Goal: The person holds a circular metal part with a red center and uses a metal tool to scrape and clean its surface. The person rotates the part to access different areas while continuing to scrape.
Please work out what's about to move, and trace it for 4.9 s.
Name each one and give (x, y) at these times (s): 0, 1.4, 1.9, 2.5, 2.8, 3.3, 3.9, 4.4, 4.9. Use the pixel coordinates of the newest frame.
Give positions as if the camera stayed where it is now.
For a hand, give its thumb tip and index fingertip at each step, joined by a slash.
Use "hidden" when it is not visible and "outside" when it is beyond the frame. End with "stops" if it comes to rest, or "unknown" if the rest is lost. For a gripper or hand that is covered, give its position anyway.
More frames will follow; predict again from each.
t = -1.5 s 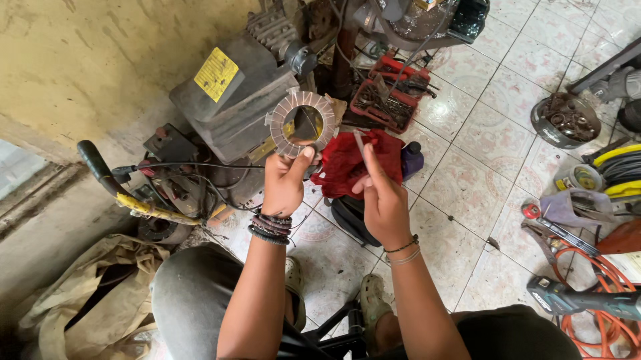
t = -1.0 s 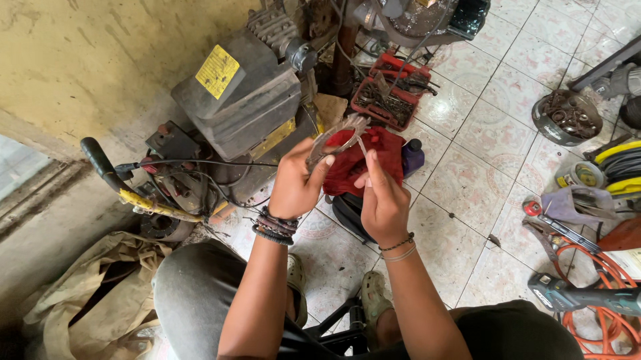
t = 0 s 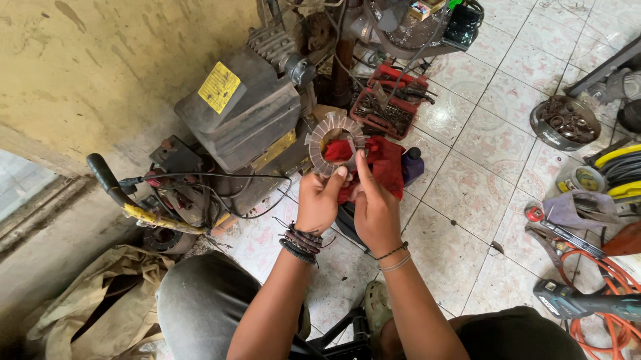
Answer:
ring-shaped clutch friction plate: (335, 146) (357, 113) (360, 133) (345, 119) (331, 117) (328, 121) (342, 133) (297, 112) (329, 121)
thin hacksaw blade: (354, 150) (418, 111) (397, 133) (378, 140) (367, 135) (361, 137) (359, 133) (343, 152) (363, 139)
left hand: (346, 171)/(352, 175) (356, 140)/(361, 145) (361, 157)/(366, 161) (351, 148)/(355, 155) (339, 148)/(344, 152) (341, 145)/(347, 152) (351, 157)/(357, 165) (309, 141)/(317, 149) (334, 151)/(338, 158)
right hand: (364, 187)/(358, 154) (426, 149)/(427, 103) (407, 164)/(405, 129) (393, 166)/(385, 136) (385, 169)/(372, 138) (383, 170)/(368, 141) (380, 168)/(364, 138) (370, 181)/(348, 155) (381, 170)/(367, 141)

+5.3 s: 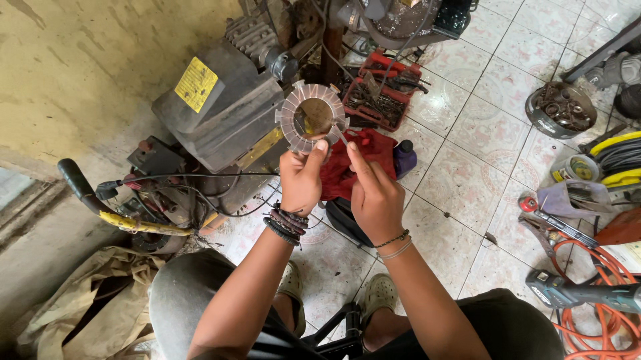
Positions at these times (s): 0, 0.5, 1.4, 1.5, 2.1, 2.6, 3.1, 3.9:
ring-shaped clutch friction plate: (311, 117) (323, 131) (329, 132) (326, 126) (308, 116) (313, 119) (327, 128) (300, 112)
thin hacksaw blade: (344, 139) (343, 134) (342, 137) (366, 136) (341, 137) (342, 139) (346, 134) (336, 140)
left hand: (319, 150)/(325, 152) (338, 155)/(343, 155) (330, 152)/(339, 144) (329, 148)/(337, 140) (320, 148)/(325, 142) (325, 146)/(331, 139) (337, 156)/(343, 151) (309, 148)/(315, 146)
right hand: (365, 171)/(348, 142) (365, 170)/(349, 141) (373, 168)/(352, 145) (388, 169)/(377, 144) (367, 172)/(347, 143) (366, 173)/(347, 145) (369, 173)/(351, 145) (364, 173)/(345, 143)

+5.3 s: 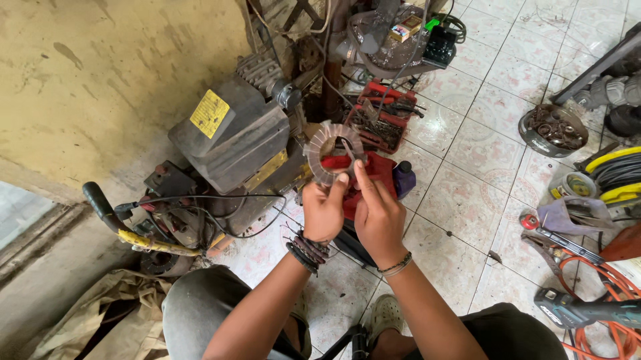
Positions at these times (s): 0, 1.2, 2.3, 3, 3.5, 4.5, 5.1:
ring-shaped clutch friction plate: (335, 154) (330, 152) (327, 143) (315, 140) (321, 144) (291, 134) (314, 141)
thin hacksaw blade: (350, 152) (347, 154) (347, 149) (342, 157) (344, 156) (331, 165) (343, 158)
left hand: (344, 175)/(353, 183) (341, 177)/(346, 180) (328, 165)/(337, 157) (324, 169)/(330, 169) (329, 172)/(336, 173) (305, 165)/(312, 165) (323, 171)/(328, 171)
right hand: (371, 190)/(357, 161) (369, 188)/(353, 161) (373, 183)/(356, 158) (367, 190)/(348, 162) (367, 190)/(351, 164) (362, 195)/(341, 171) (367, 189)/(350, 161)

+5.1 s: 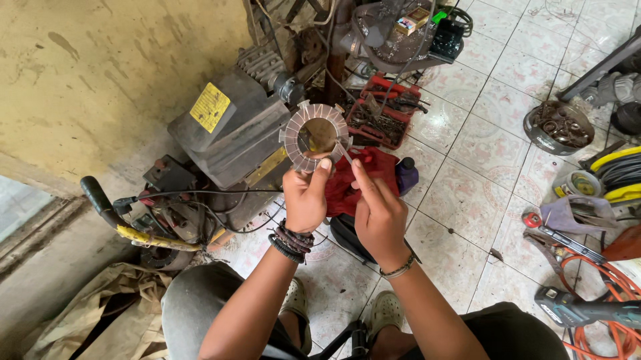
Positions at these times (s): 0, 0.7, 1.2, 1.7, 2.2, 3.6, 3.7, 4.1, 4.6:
ring-shaped clutch friction plate: (317, 137) (332, 149) (322, 143) (293, 126) (306, 130) (324, 146) (330, 151) (327, 149) (291, 131)
left hand: (326, 168)/(331, 169) (344, 172)/(352, 171) (333, 170)/(341, 173) (306, 161)/(313, 158) (319, 160)/(326, 155) (335, 173)/(342, 182) (339, 175)/(345, 187) (338, 172)/(345, 177) (304, 158)/(314, 165)
right hand: (371, 188)/(354, 159) (371, 188)/(355, 159) (369, 190)/(353, 162) (373, 190)/(357, 162) (371, 191)/(352, 161) (370, 194)/(354, 164) (373, 192)/(356, 162) (369, 191)/(352, 163) (369, 199)/(350, 172)

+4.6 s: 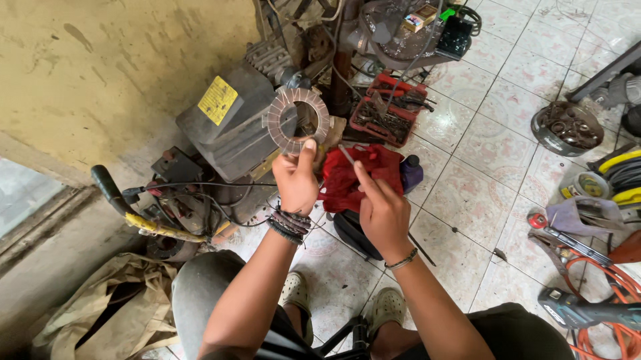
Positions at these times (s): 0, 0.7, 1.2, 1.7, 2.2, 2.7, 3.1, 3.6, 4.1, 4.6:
ring-shaped clutch friction plate: (297, 121) (358, 140) (328, 168) (330, 185) (329, 188) (331, 192) (318, 184) (324, 186) (332, 192) (317, 182)
thin hacksaw blade: (348, 156) (378, 156) (365, 177) (352, 196) (343, 191) (343, 194) (340, 200) (344, 199) (343, 194) (339, 200)
left hand: (310, 149)/(320, 155) (356, 167)/(364, 161) (337, 190)/(342, 197) (339, 202)/(342, 204) (337, 205)/(342, 207) (336, 212)/(342, 217) (328, 204)/(334, 210) (330, 209)/(334, 219) (336, 214)/(340, 225) (325, 202)/(331, 208)
right hand: (373, 190)/(355, 162) (421, 195)/(391, 166) (379, 209)/(370, 180) (366, 227)/(358, 197) (363, 229)/(350, 200) (359, 231)/(348, 201) (359, 236)/(345, 207) (361, 236)/(350, 208) (359, 233)/(349, 205) (357, 234)/(345, 207)

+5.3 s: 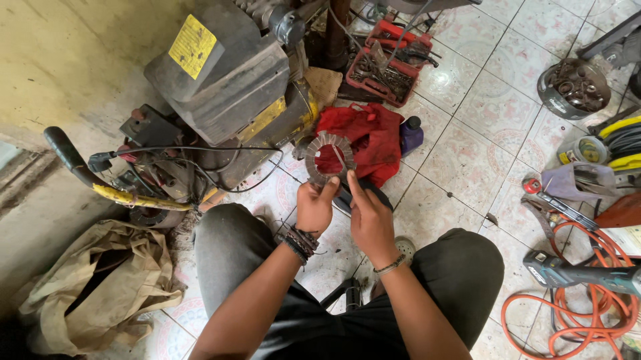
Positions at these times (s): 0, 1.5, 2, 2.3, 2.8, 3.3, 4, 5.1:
ring-shaped clutch friction plate: (330, 159) (321, 154) (326, 158) (299, 143) (311, 145) (317, 148) (325, 156) (326, 149)
thin hacksaw blade: (342, 161) (341, 166) (340, 163) (339, 171) (341, 169) (342, 170) (341, 162) (374, 163)
left hand: (334, 183)/(338, 193) (329, 175)/(334, 183) (333, 179)/(337, 190) (308, 164)/(316, 171) (320, 166)/(325, 170) (326, 168)/(330, 173) (333, 175)/(338, 186) (330, 171)/(334, 174)
right hand: (360, 202)/(348, 173) (358, 204)/(348, 178) (357, 202)/(347, 176) (363, 212)/(349, 186) (362, 207)/(351, 181) (361, 206)/(350, 181) (359, 204)/(348, 176) (382, 200)/(382, 175)

